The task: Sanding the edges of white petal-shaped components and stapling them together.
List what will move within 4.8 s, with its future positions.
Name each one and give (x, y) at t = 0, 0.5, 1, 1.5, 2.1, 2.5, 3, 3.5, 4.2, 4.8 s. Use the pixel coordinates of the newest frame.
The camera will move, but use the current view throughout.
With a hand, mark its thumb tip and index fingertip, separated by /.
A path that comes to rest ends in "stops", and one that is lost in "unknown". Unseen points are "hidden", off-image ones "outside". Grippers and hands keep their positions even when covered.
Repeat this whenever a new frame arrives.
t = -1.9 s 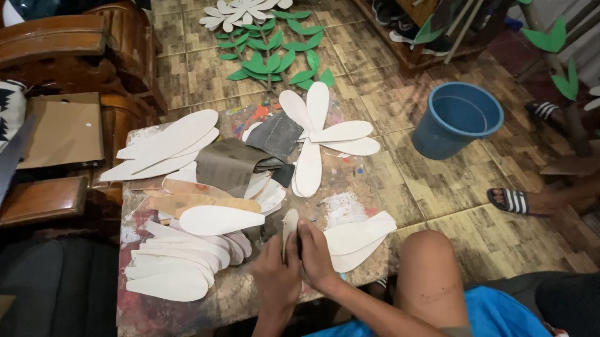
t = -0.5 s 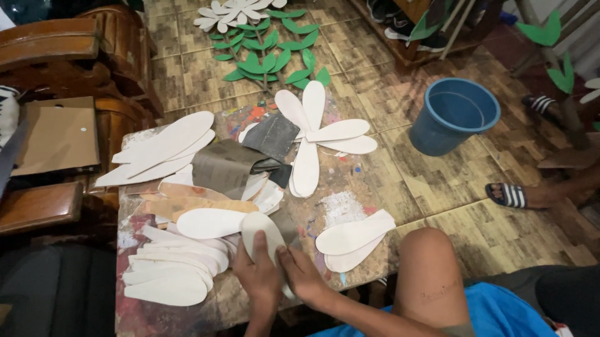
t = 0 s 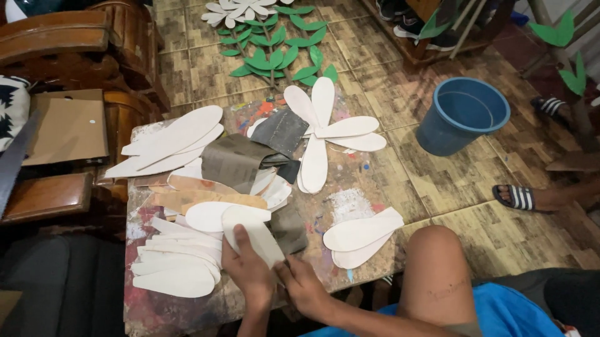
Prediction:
white petal piece: (259, 243) (258, 247) (278, 247) (232, 236) (259, 244) (258, 246) (255, 244) (257, 233) (253, 245) (253, 237)
small folded dark sandpaper: (285, 266) (290, 244) (289, 235) (277, 263) (284, 246) (278, 252) (281, 252) (283, 250) (285, 262) (288, 262)
left hand: (236, 228)/(240, 222) (247, 225)/(217, 205) (267, 225)/(251, 203) (207, 221)/(211, 210) (242, 223)/(254, 209) (241, 228)/(254, 211) (238, 227)/(244, 211) (244, 221)/(252, 210) (236, 234)/(238, 228) (233, 223)/(239, 221)
right hand: (275, 261)/(281, 279) (288, 233)/(287, 254) (287, 231)/(278, 246) (265, 259)/(268, 277) (277, 230)/(266, 251) (270, 244)/(273, 276) (268, 252)/(281, 281) (274, 245)/(281, 264) (275, 256)/(282, 279) (280, 256)/(286, 279)

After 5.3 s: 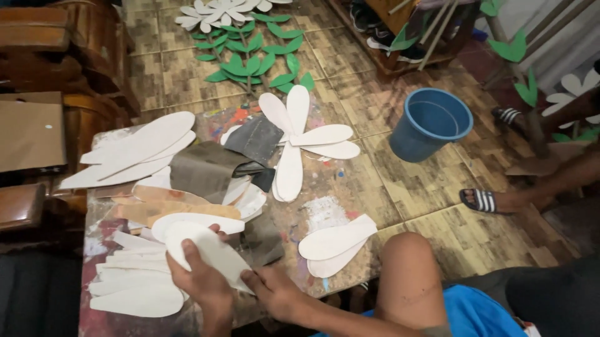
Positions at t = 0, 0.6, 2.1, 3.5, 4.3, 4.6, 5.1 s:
white petal piece: (212, 255) (211, 255) (205, 259) (234, 256) (241, 258) (239, 258) (220, 257)
small folded dark sandpaper: (255, 275) (254, 274) (254, 268) (259, 257) (264, 264) (261, 268) (257, 273)
left hand: (186, 241)/(187, 233) (188, 239)/(191, 233) (197, 231)/(172, 241) (210, 241)/(215, 242) (221, 243)/(224, 244) (222, 246)/(221, 240) (191, 231)/(180, 234)
right hand: (243, 271)/(250, 291) (245, 268)/(255, 290) (247, 263)/(249, 285) (251, 254)/(249, 274) (257, 262)/(259, 283) (258, 258)/(253, 271) (245, 270)/(254, 295)

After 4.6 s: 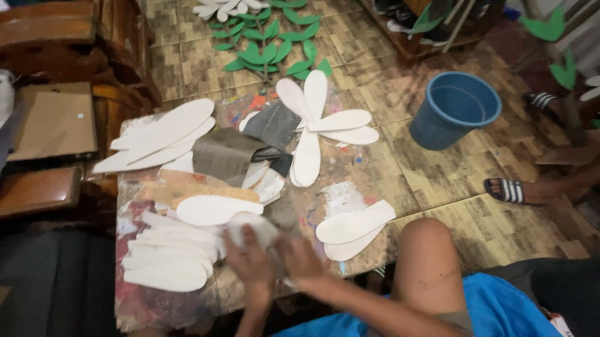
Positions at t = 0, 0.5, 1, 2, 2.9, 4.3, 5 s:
white petal piece: (260, 241) (238, 238) (225, 250) (271, 283) (303, 223) (315, 240) (312, 209)
small folded dark sandpaper: (281, 250) (276, 256) (295, 237) (313, 217) (349, 183) (322, 200) (325, 218)
left hand: (243, 229)/(242, 223) (214, 212)/(204, 217) (190, 220)/(214, 219) (296, 231)/(308, 244) (289, 232)/(292, 221) (302, 242)/(302, 235) (213, 224)/(210, 212)
right hand: (277, 241)/(272, 253) (265, 253)/(274, 276) (284, 231)/(286, 252) (291, 231)/(287, 229) (328, 184)/(322, 184) (307, 195)/(316, 176) (322, 224)/(312, 183)

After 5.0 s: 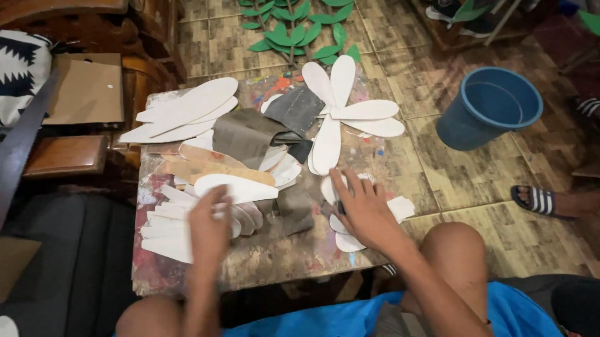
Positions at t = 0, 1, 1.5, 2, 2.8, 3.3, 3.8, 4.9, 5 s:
white petal piece: (332, 194) (349, 221) (366, 233) (366, 233) (366, 233) (366, 233) (366, 233) (373, 226) (371, 226)
white petal piece: (237, 189) (233, 190) (235, 205) (336, 215) (347, 207) (348, 210) (344, 222) (340, 209) (339, 210)
small folded dark sandpaper: (340, 207) hidden hidden hidden hidden hidden hidden (405, 213) (403, 212)
left hand: (229, 201)/(227, 189) (211, 193)/(194, 181) (198, 204)/(195, 201) (294, 213)/(292, 207) (314, 233)/(308, 212) (316, 228)/(308, 212) (316, 230)/(313, 211) (321, 240)/(318, 212) (322, 238)/(318, 212)
right hand: (337, 212)/(331, 170) (338, 228)/(319, 204) (363, 181)/(359, 166) (376, 168)/(371, 157) (380, 189)/(376, 182) (380, 185)/(379, 178) (382, 184)/(382, 181) (393, 232)/(399, 189) (392, 231)/(396, 192)

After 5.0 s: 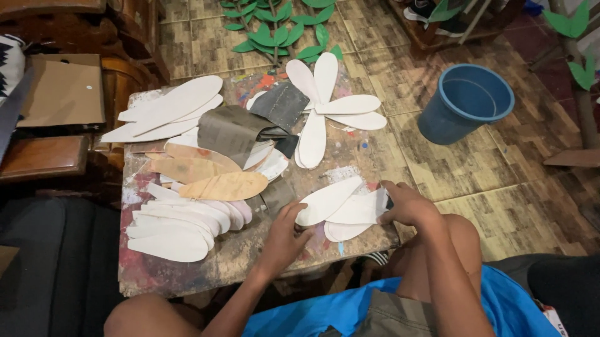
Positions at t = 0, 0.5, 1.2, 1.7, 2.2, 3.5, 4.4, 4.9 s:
white petal piece: (357, 210) (357, 211) (346, 226) (344, 228) (347, 225) (351, 208) (353, 221) (353, 225)
white petal piece: (327, 200) (332, 200) (328, 192) (324, 188) (319, 197) (350, 177) (349, 190) (349, 201)
small folded dark sandpaper: (389, 202) (385, 200) (384, 200) (377, 211) (387, 197) (384, 188) (401, 179) (406, 164)
left hand: (311, 229)/(307, 205) (315, 223)/(311, 203) (311, 215)/(303, 199) (305, 214)/(299, 199) (304, 229)/(299, 217) (332, 205)/(323, 187) (325, 220)/(320, 198) (329, 229)/(319, 203)
right hand: (379, 221)/(381, 184) (374, 214)/(375, 191) (378, 210)/(374, 192) (381, 226)/(367, 195) (380, 205)/(368, 184) (376, 199)/(376, 191) (387, 184)/(392, 170) (392, 156)/(385, 157)

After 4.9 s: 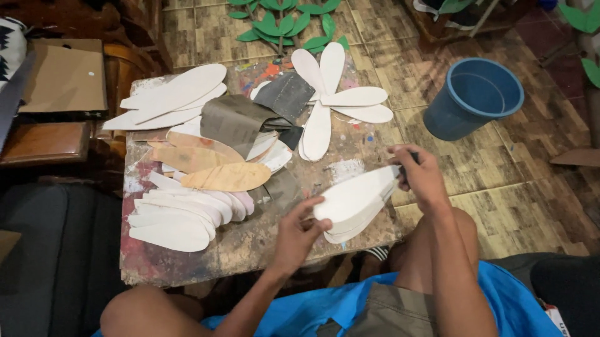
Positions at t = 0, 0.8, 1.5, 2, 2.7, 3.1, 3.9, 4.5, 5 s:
white petal piece: (354, 194) (348, 209) (348, 209) (348, 209) (348, 209) (348, 209) (348, 209) hidden hidden
white petal piece: (170, 236) (170, 236) (170, 236) (170, 236) (171, 237) (220, 194) (300, 185) (352, 206) (351, 214)
small folded dark sandpaper: (412, 158) (418, 157) (395, 164) (384, 168) (384, 167) (350, 179) hidden hidden hidden
left hand: (332, 222)/(322, 195) (332, 229)/(325, 202) (173, 202)/(169, 186) (135, 238)/(129, 220) (141, 244)/(127, 235) (186, 211)/(165, 213) (298, 233)/(291, 226) (168, 218)/(158, 194) (163, 223)/(140, 202)
right hand: (398, 149)/(390, 151) (402, 149)/(404, 151) (377, 162)/(379, 161) (365, 168)/(368, 164) (365, 166)/(368, 163) (333, 180)/(326, 173) (296, 192)/(307, 153) (374, 221)/(346, 186) (378, 213)/(348, 198)

